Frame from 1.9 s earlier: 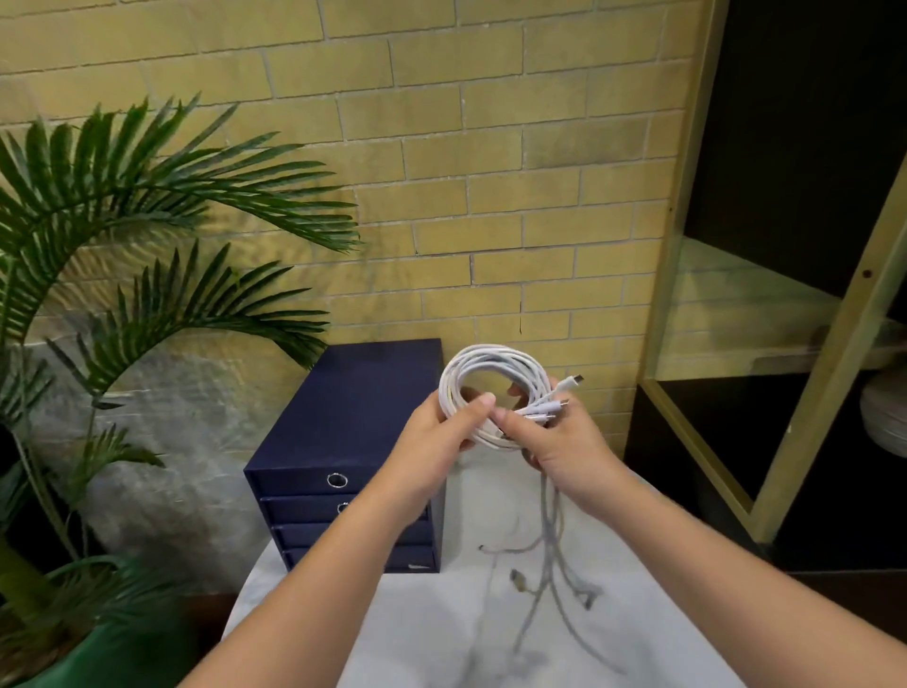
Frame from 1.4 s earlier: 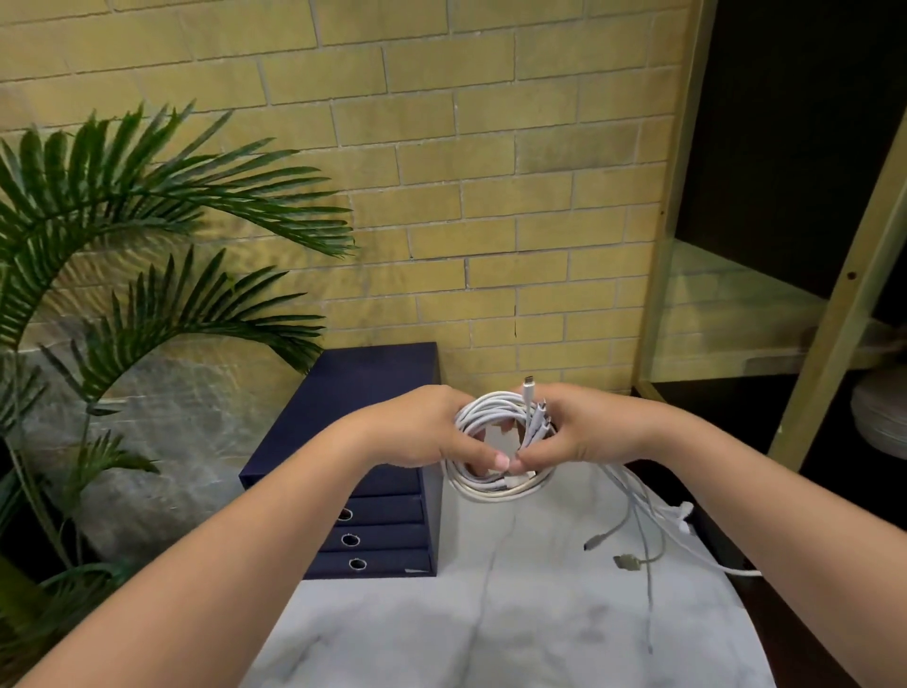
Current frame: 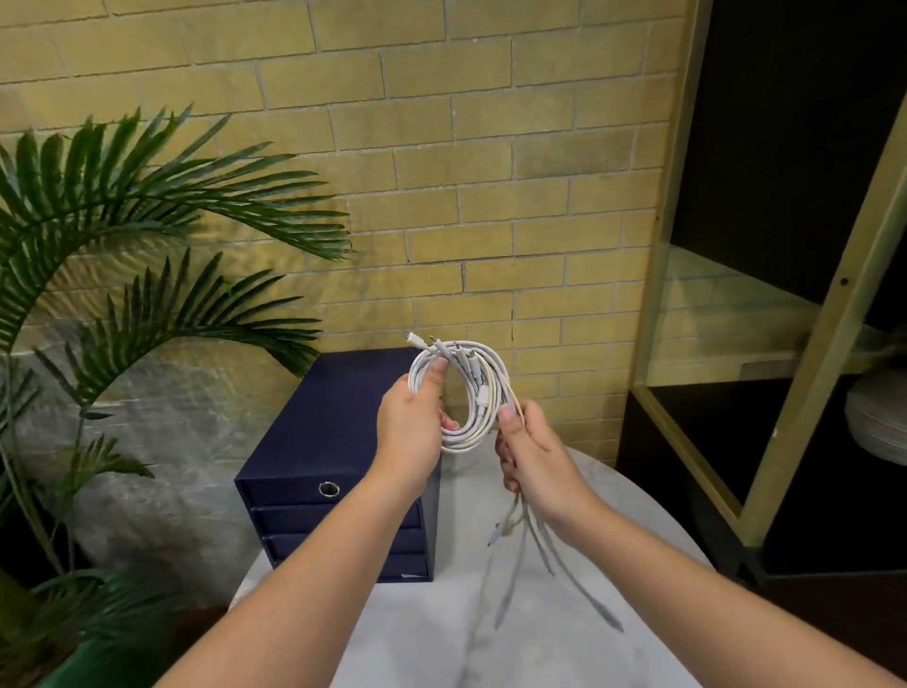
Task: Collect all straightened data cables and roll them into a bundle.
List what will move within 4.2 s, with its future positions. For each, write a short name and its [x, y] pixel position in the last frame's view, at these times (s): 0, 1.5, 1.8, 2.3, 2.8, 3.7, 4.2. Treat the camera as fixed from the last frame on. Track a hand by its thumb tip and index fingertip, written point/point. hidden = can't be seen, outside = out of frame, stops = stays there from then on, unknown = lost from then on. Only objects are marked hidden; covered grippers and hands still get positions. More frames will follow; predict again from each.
bundle of white data cables: [459, 396] [448, 402] [449, 403] [470, 420] [450, 410] [461, 385] [465, 390]
left hand: [439, 355]/[440, 399] [435, 357]/[435, 386] [436, 359]/[432, 390] [474, 383]/[462, 403] [444, 367]/[441, 393] [432, 344]/[444, 385] [443, 351]/[450, 388]
right hand: [500, 403]/[494, 423] [562, 478]/[558, 479] [578, 456]/[571, 459] [493, 468]/[473, 359] [502, 399]/[485, 397] [463, 405]/[464, 399] [486, 387]/[484, 392]

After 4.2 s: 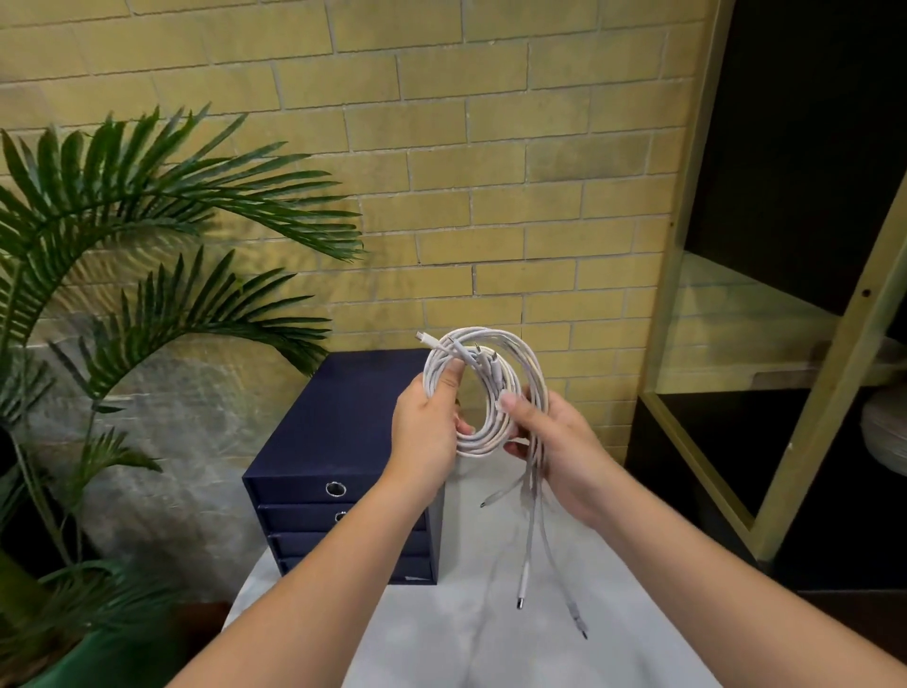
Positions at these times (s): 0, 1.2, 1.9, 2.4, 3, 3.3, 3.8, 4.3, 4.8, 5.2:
bundle of white data cables: [476, 394] [462, 410] [466, 389] [491, 406] [501, 485] [501, 491] [475, 478] [478, 461] [490, 463] [503, 487]
left hand: [454, 354]/[461, 391] [453, 369]/[456, 386] [434, 355]/[453, 392] [489, 418]/[491, 408] [510, 479]/[501, 475] [528, 454]/[509, 488] [488, 423]/[472, 463] [463, 404]/[469, 450] [466, 408]/[484, 452] [507, 432]/[504, 459]
right hand: [498, 392]/[495, 396] [524, 386]/[523, 428] [475, 402]/[460, 402] [508, 405]/[501, 399] [510, 461]/[496, 460] [501, 465]/[500, 457] [517, 438]/[539, 447] [517, 430]/[490, 426] [497, 432]/[488, 419] [501, 449]/[493, 442]

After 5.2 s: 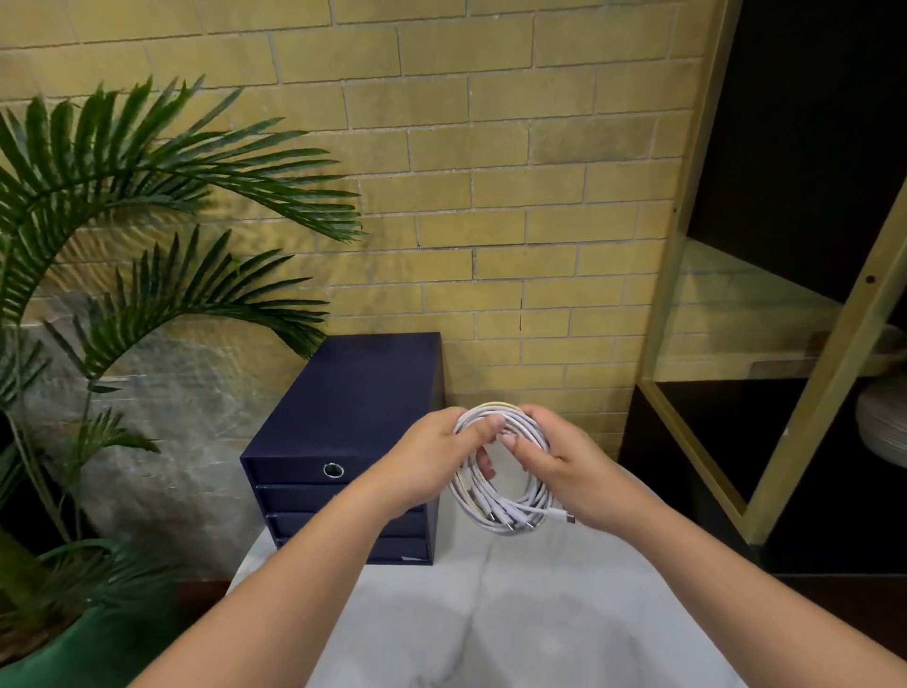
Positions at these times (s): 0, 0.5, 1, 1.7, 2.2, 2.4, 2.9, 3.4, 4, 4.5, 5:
bundle of white data cables: [500, 468] [485, 485] [495, 501] [491, 508] [494, 500] [484, 502] [494, 504] [494, 487] stops
left hand: [506, 413]/[502, 441] [504, 432]/[481, 451] [535, 450]/[505, 468] [539, 461]/[504, 471] [530, 445]/[508, 463] [521, 449]/[506, 465] [537, 452]/[518, 458] [527, 436]/[513, 445] [521, 424]/[507, 437] stops
right hand: [500, 431]/[491, 424] [521, 446]/[521, 449] [531, 461]/[549, 463] [537, 502]/[516, 496] [518, 451]/[501, 444] [514, 455]/[493, 448] [518, 472]/[490, 453] [503, 463]/[477, 447] [514, 468]/[486, 449] [505, 467]/[475, 445] [512, 468]/[483, 458]

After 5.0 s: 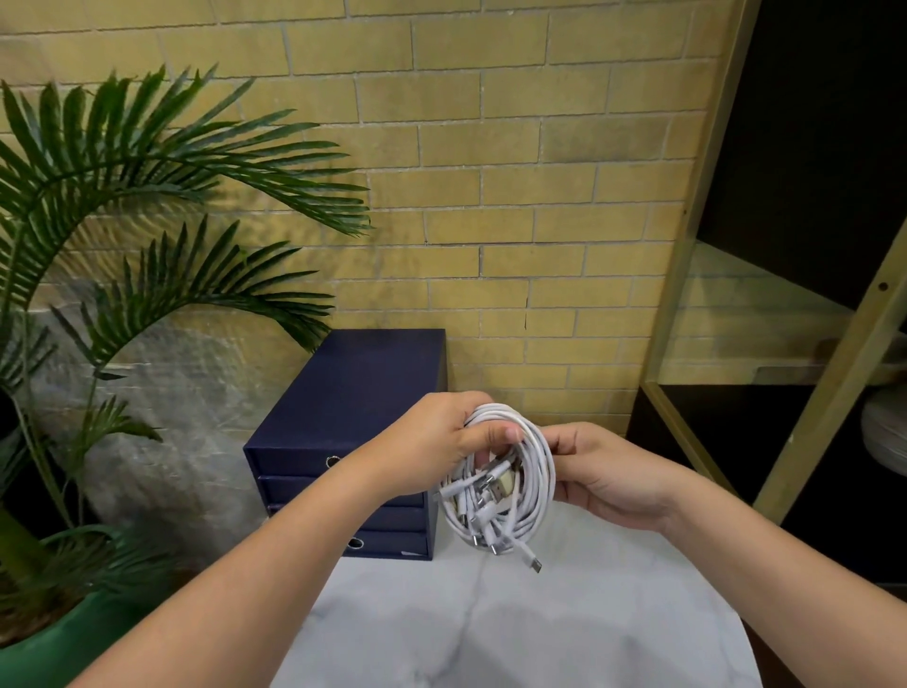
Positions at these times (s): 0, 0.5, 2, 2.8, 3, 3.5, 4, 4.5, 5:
bundle of white data cables: [497, 479] [494, 475] [496, 517] [500, 552] [500, 587] [508, 624] [517, 662] stops
left hand: [523, 423]/[510, 438] [517, 418]/[504, 432] [515, 462]/[496, 479] [505, 488]/[492, 509] [503, 504]/[488, 544] [497, 544]/[497, 585] [491, 622]/[490, 612] [518, 683]/[497, 608] outside/[500, 607]
right hand: [516, 465]/[487, 455] [519, 461]/[517, 439] [497, 519]/[482, 505] [485, 531]/[493, 500] [485, 560]/[490, 525] [492, 592]/[503, 596] [511, 632]/[522, 634] [523, 621]/[525, 591] [517, 619]/[524, 591]

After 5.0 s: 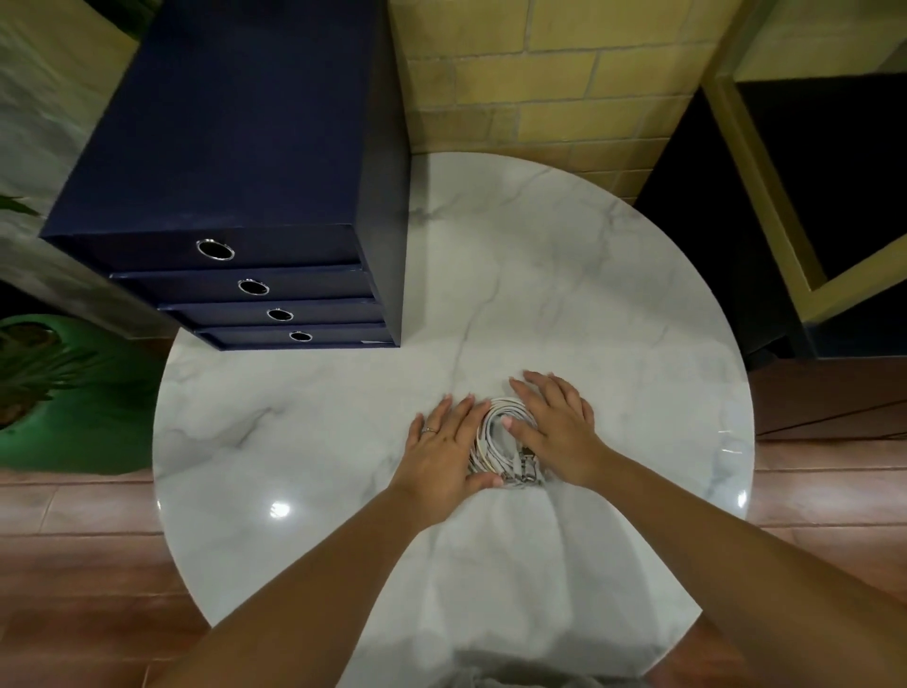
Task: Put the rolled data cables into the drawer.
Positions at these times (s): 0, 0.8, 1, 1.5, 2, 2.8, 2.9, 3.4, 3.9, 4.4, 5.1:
navy drawer with white lining and ring pull: [254, 287] [254, 287] [254, 287] [253, 288] [233, 333] [239, 337] [237, 347] [220, 405] [216, 449] [213, 437] [213, 437]
left hand: [502, 473]/[482, 396] [375, 422]/[378, 411] [284, 365]/[288, 354] [280, 311]/[270, 282] [236, 323]/[269, 346] [243, 315]/[250, 323] [244, 319]/[248, 335] [246, 385]/[231, 425] [248, 442]/[224, 486] [334, 417]/[330, 371] [488, 445]/[463, 413]
right hand: [502, 415]/[510, 376] [532, 383]/[520, 377] [431, 292]/[419, 285] [303, 246]/[286, 194] [310, 254]/[288, 193] [309, 259]/[286, 190] [307, 260]/[286, 190] [311, 262]/[292, 190] [317, 263]/[292, 190] [429, 335]/[430, 281] [528, 431]/[544, 409]

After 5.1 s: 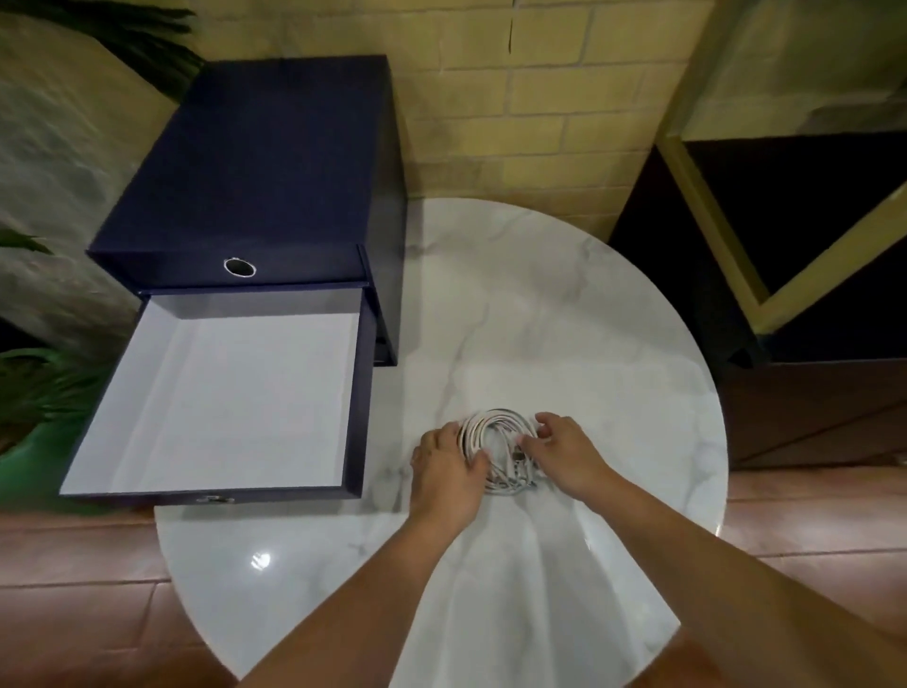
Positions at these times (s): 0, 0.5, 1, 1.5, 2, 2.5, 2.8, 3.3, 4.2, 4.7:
bundle of white data cables: [500, 451] [500, 454] [512, 443] [473, 331] [286, 381] [308, 423] [303, 423] [297, 319] stops
navy drawer with white lining and ring pull: [227, 426] [227, 426] [227, 426] [227, 426] [227, 426] [227, 426] [227, 426] [227, 444] [253, 371] [271, 330]
left hand: [482, 449]/[458, 422] [490, 438]/[480, 428] [498, 427]/[490, 412] [448, 308]/[440, 285] [258, 357]/[258, 331] [280, 403]/[282, 388] [290, 417]/[290, 391] [268, 506]/[261, 381] [237, 388]/[199, 328] [234, 326]/[128, 280]
right hand: [519, 436]/[533, 419] [514, 432]/[520, 430] [531, 413]/[530, 419] [496, 291]/[495, 299] [294, 336]/[309, 331] [310, 383]/[332, 366] [284, 452]/[321, 357] [274, 483]/[320, 367] [318, 390]/[378, 274] [333, 322]/[372, 271]

